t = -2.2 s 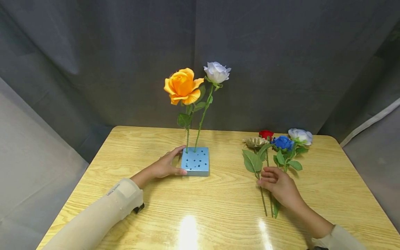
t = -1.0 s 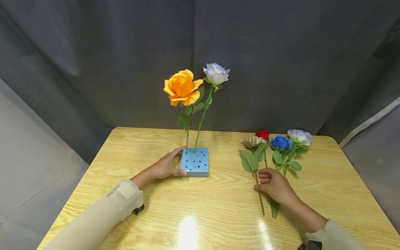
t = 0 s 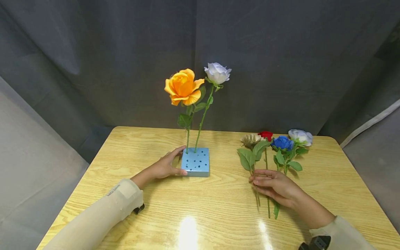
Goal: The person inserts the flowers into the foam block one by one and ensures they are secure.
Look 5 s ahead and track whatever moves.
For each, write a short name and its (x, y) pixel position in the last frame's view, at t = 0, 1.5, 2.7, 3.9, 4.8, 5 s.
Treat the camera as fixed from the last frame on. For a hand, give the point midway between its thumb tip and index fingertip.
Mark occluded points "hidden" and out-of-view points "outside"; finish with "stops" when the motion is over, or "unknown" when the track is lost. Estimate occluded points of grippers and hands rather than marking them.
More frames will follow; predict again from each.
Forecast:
beige gerbera daisy: (251, 159) (245, 138) (233, 121) (214, 114) stops
right hand: (259, 173) (244, 165) (228, 153) (209, 141) (206, 140) (205, 141)

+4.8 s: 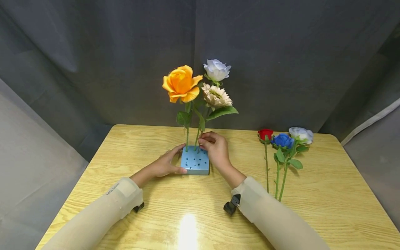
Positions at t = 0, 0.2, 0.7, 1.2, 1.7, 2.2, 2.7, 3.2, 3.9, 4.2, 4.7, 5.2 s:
right hand: (205, 138) (205, 139) (205, 140) (204, 141) (204, 141) (205, 142) (206, 143) (214, 145) (226, 149) (232, 151) (241, 155) (253, 160)

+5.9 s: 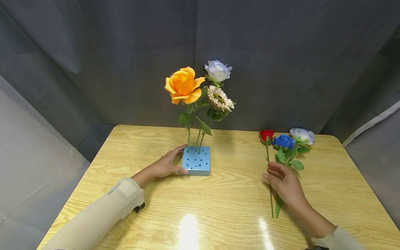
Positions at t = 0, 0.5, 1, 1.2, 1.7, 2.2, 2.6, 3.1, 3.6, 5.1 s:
red rose: (267, 156) (267, 156) (267, 156) (267, 156) (265, 156) (260, 155) (261, 155) (258, 155) (256, 151) (253, 116)
right hand: (269, 167) (272, 171) (271, 173) (271, 174) (270, 174) (268, 171) (267, 169) (262, 169) (258, 167) (244, 152)

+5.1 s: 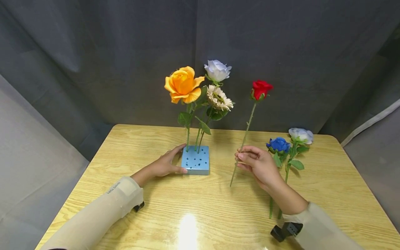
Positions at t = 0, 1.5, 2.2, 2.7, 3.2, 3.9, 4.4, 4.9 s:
red rose: (252, 115) (217, 108) (206, 111) (200, 112) (194, 111) (189, 110) stops
right hand: (243, 152) (212, 147) (201, 143) (197, 142) (195, 142) (192, 147) stops

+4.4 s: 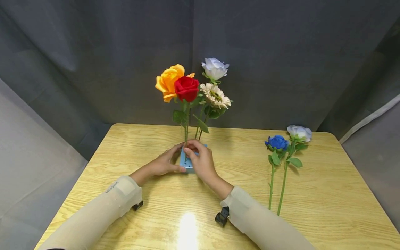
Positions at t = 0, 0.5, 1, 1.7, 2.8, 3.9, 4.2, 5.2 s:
red rose: (187, 110) (187, 110) (185, 113) (181, 120) (184, 117) (186, 118) (183, 121) (186, 119)

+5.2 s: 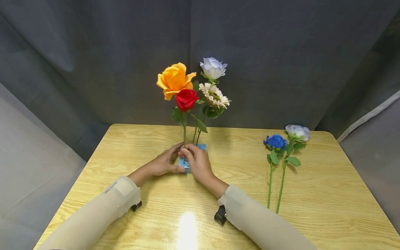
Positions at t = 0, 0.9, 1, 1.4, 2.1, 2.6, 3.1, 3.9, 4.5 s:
right hand: (187, 150) (193, 150) (195, 150) (201, 151) (211, 154) (219, 156) (231, 159) (253, 166) (267, 169)

